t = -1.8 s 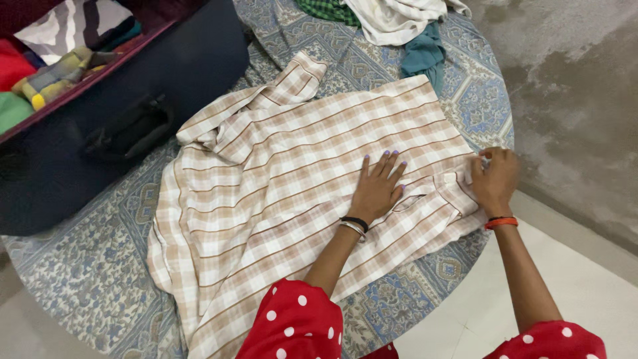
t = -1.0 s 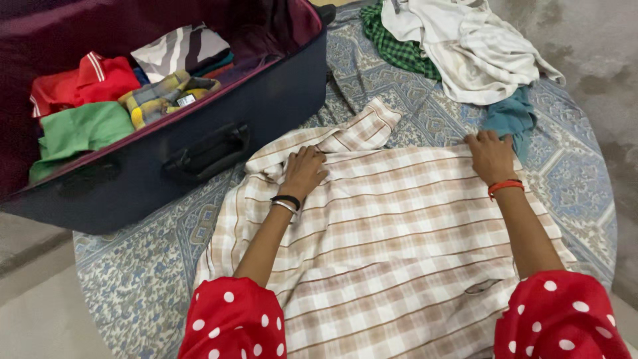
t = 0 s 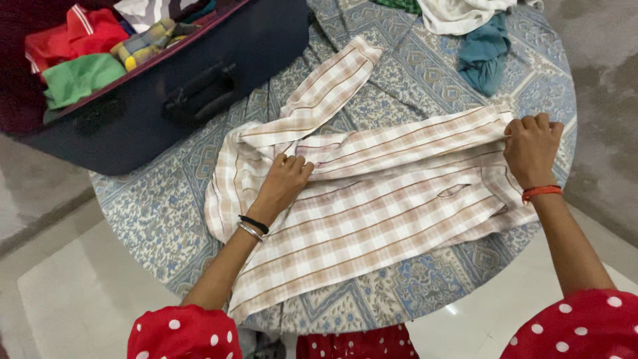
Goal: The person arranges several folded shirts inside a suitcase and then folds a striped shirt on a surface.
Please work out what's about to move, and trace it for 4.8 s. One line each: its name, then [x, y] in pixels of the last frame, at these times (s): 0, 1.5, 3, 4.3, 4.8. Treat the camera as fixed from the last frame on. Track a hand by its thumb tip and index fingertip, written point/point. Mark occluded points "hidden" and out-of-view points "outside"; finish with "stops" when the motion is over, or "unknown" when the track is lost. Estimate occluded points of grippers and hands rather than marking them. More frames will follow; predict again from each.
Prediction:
white and beige plaid shirt: [364, 189] [376, 192] [379, 198] [363, 190] [368, 196]
left hand: [303, 174]/[305, 169] [259, 177]/[262, 180] [210, 158]/[216, 169] [302, 152]/[296, 136] [310, 145]/[307, 140]
right hand: [512, 134]/[511, 137] [304, 120]/[308, 94] [356, 145]/[366, 125] [481, 109]/[492, 105] [540, 122]/[541, 122]

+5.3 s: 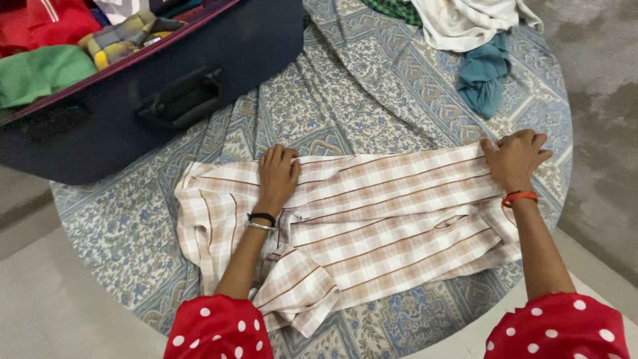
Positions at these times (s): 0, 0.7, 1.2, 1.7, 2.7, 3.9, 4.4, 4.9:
white and beige plaid shirt: [354, 214] [368, 213] [363, 214] [368, 220] [367, 220] [358, 237] [348, 245] [348, 249]
left hand: [298, 161]/[296, 156] [295, 159]/[293, 151] [348, 213]/[340, 201] [349, 214]/[352, 199] [366, 210]/[369, 184] [255, 249]/[258, 231] [305, 333]/[280, 298] [290, 294]/[295, 277]
right hand: [485, 143]/[498, 147] [537, 152]/[538, 155] [528, 176]/[535, 184] [556, 143]/[561, 137] [526, 148]/[535, 143] [297, 320]/[291, 275] [319, 259]/[313, 245] outside/[302, 303]

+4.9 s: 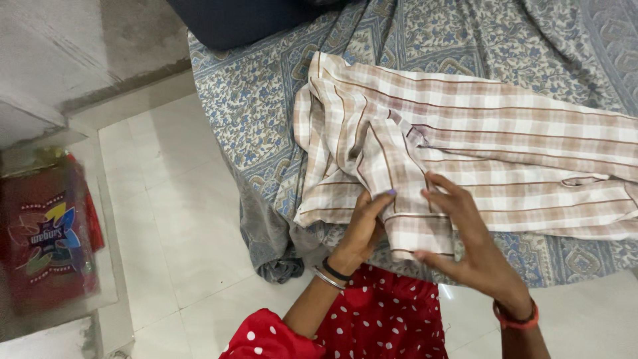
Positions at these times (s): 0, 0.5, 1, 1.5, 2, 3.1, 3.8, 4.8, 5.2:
white and beige plaid shirt: [474, 160] [469, 159] [471, 157] [472, 156] [459, 155] [476, 153] [466, 148] [472, 151] [474, 154]
left hand: [389, 196]/[393, 185] [404, 183]/[399, 157] [373, 168]/[379, 134] [365, 114]/[371, 93] [382, 70]/[376, 75] [421, 96]/[408, 67] [356, 136]/[359, 124] [338, 80]/[321, 70] [329, 96]/[311, 76]
right hand: [414, 253]/[419, 193] [563, 186]/[556, 168] outside outside outside [574, 145]/[603, 121] [379, 125]/[383, 103] [380, 141]/[376, 128] [451, 104]/[458, 82]

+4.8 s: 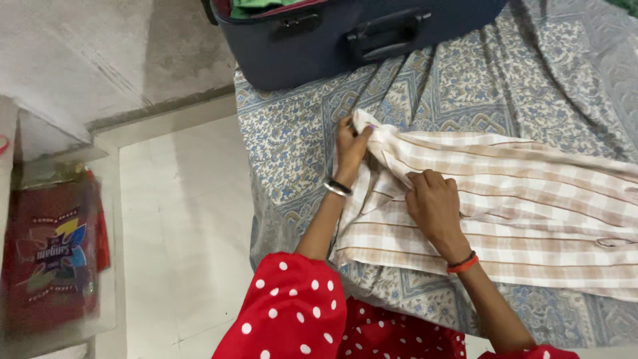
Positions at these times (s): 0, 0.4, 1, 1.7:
left hand: [371, 126]/[354, 116] [361, 140]/[345, 121] [356, 130]/[348, 127] [400, 182]/[406, 158]
right hand: [412, 189]/[409, 176] [481, 160]/[489, 140] [494, 148]/[500, 135] [474, 233]/[471, 231]

